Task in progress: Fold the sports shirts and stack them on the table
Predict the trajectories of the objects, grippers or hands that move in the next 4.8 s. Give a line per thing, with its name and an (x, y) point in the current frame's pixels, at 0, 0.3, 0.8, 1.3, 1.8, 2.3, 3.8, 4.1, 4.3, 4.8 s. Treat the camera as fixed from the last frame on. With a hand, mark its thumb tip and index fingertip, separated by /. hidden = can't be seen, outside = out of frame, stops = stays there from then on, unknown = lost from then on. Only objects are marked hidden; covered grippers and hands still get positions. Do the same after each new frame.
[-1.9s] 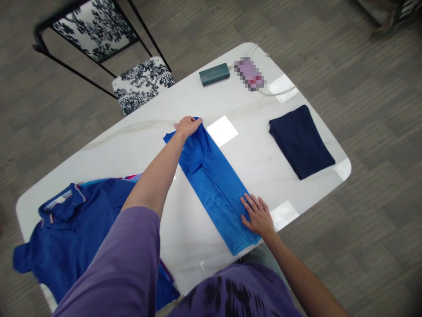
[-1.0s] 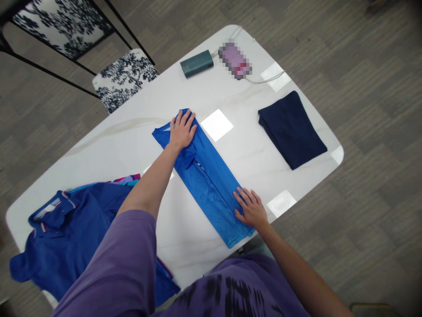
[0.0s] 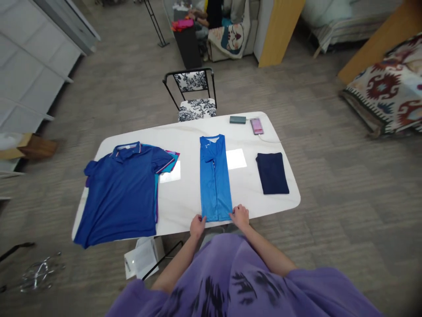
bright blue sports shirt with white and yellow logos: (215, 178) (214, 181) (208, 174) (213, 167) (213, 167) (214, 168) (274, 172) stops
left hand: (206, 217)/(204, 219) (204, 223)/(200, 223) (189, 193)/(190, 195) (200, 149)/(197, 150) (204, 150)/(201, 149) (197, 166)/(193, 163) (212, 236)/(208, 234) (183, 246)/(182, 248) (158, 231)/(157, 232) (135, 230)/(137, 229)
right hand: (232, 213)/(233, 213) (228, 219)/(230, 216) (225, 191)/(229, 189) (221, 146)/(224, 143) (218, 149)/(219, 148) (226, 164)/(230, 164) (272, 165)/(272, 158) (263, 176)/(263, 174) (238, 192)/(240, 194) (163, 174)/(167, 174)

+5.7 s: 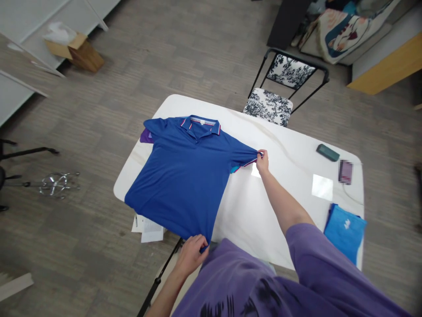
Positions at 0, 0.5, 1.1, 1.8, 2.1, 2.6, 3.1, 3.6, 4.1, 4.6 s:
dark blue polo shirt with striped collar: (188, 176) (236, 188) (280, 203) (281, 206) (287, 214) (287, 219) (281, 207) (278, 205) (282, 206) (296, 217)
left hand: (206, 248)/(206, 249) (277, 265)/(275, 263) (350, 291)/(342, 283) (249, 253)/(249, 250) (245, 253)/(243, 250) (228, 206)/(225, 200) (244, 157)/(239, 156) (238, 161)/(234, 160) (239, 167)/(237, 164) (282, 165)/(278, 158)
right hand: (256, 153)/(255, 152) (304, 175)/(302, 170) (353, 190)/(351, 185) (298, 275)/(299, 272) (286, 266)/(286, 259) (267, 266)/(271, 254) (238, 250)/(233, 254) (235, 250)/(236, 255) (234, 254)/(234, 252) (257, 272)/(255, 266)

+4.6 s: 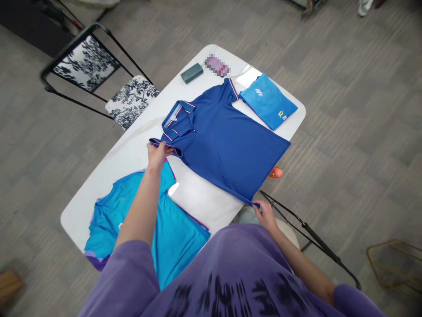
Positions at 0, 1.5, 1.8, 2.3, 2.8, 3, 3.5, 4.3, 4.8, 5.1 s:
dark blue polo shirt with striped collar: (228, 144) (229, 138) (233, 136) (245, 136) (243, 135) (240, 133) (221, 146) (220, 149) stops
left hand: (165, 141)/(158, 141) (199, 130)/(192, 123) (204, 111)/(198, 109) (241, 77)/(234, 78) (226, 74)/(224, 76) (213, 74)/(211, 77) (178, 119)/(177, 122) (192, 100)/(191, 97) (188, 95)/(188, 97) unknown
right hand: (254, 206)/(252, 203) (250, 185)/(248, 179) (271, 166)/(268, 161) (294, 139)/(292, 141) (296, 133)/(294, 138) (297, 136)/(296, 138) (275, 170)/(271, 171) (237, 155)/(235, 154) stops

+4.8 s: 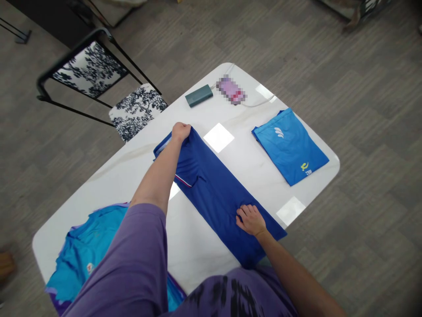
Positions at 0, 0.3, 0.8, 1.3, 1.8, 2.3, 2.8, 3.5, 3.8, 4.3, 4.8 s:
dark blue polo shirt with striped collar: (216, 192) (216, 191) (216, 191) (216, 191) (222, 200) (224, 218) (223, 251) (202, 178) (202, 178) (216, 195) (234, 214)
right hand: (238, 217)/(237, 214) (238, 217)/(238, 213) (238, 217)/(239, 214) (241, 221)/(242, 219) (278, 240)/(276, 231) (298, 296)/(302, 292) outside (195, 175)/(190, 162) (201, 174)/(198, 157) (251, 212)/(256, 213) (229, 200)/(233, 195)

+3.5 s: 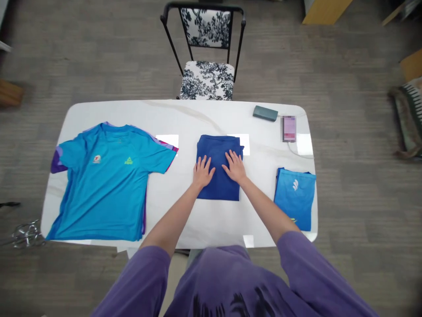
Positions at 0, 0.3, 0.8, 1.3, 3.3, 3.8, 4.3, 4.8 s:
dark blue polo shirt with striped collar: (219, 167) (219, 167) (217, 186) (220, 209) (295, 196) stops
left hand: (214, 167)/(211, 157) (212, 169)/(203, 158) (197, 223)/(196, 224) (205, 198)/(201, 198) (154, 281)/(153, 281) (119, 247)/(118, 243) (117, 242)/(119, 237) (103, 250)/(106, 245)
right hand: (224, 164)/(227, 152) (227, 165)/(234, 153) (237, 216)/(240, 220) (231, 197)/(235, 196) (285, 215)/(288, 202) (181, 213)/(185, 210) (155, 157)/(162, 153) (149, 153)/(152, 153)

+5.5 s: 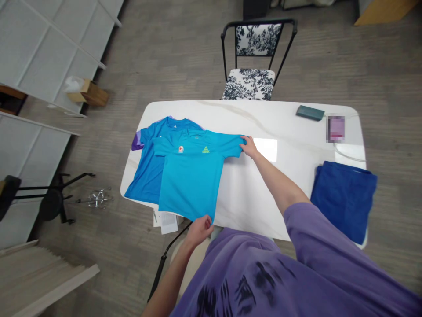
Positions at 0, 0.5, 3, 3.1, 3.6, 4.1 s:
turquoise sports shirt with green logo: (193, 172) (259, 176) (259, 176) (259, 176) (260, 173) (261, 171)
left hand: (212, 226)/(211, 225) (293, 216)/(288, 211) (166, 180)/(169, 181) (176, 169)/(178, 169) (212, 143)/(210, 145) (213, 140)/(212, 141)
right hand: (240, 145)/(240, 137) (313, 156)/(317, 147) (213, 235)/(214, 234) (214, 234)/(214, 234) (219, 207)/(222, 206) (223, 209)/(223, 208)

